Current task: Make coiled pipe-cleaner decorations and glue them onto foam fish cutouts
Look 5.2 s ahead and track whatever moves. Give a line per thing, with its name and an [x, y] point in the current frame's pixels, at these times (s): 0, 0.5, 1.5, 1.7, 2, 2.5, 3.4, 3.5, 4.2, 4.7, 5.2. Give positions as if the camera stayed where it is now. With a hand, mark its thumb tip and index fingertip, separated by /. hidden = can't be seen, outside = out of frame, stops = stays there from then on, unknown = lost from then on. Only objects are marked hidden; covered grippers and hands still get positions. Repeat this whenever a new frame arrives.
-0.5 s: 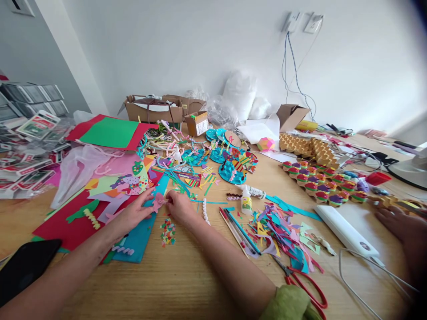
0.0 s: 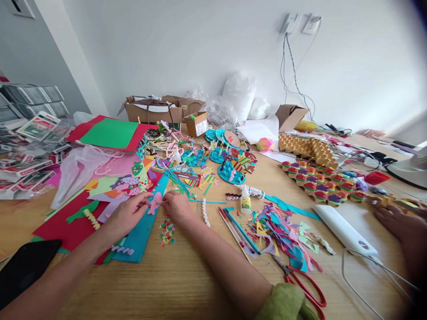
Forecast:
pink foam fish with pink coil: [156, 202] [158, 202] [163, 202] stops
white coiled pipe cleaner: [205, 212] [208, 210] [213, 207] [220, 204] [218, 236] [220, 249] [164, 176] [183, 188] [196, 227] [203, 249] [213, 261]
left hand: [149, 204]/[153, 196] [150, 201]/[157, 195] [161, 201]/[163, 203] [171, 202]/[173, 201] [210, 226]/[210, 205] [217, 245]/[219, 234] [146, 173]/[141, 162] [159, 182]/[155, 170] unknown
right hand: [163, 202]/[162, 203] [191, 199]/[186, 197] [217, 217]/[214, 215] [220, 214]/[221, 216] [222, 244]/[225, 248] [241, 275]/[235, 269] [227, 244]/[220, 240] [215, 240]/[210, 219] [197, 196]/[191, 192] [225, 247]/[215, 243] [225, 264]/[220, 270]

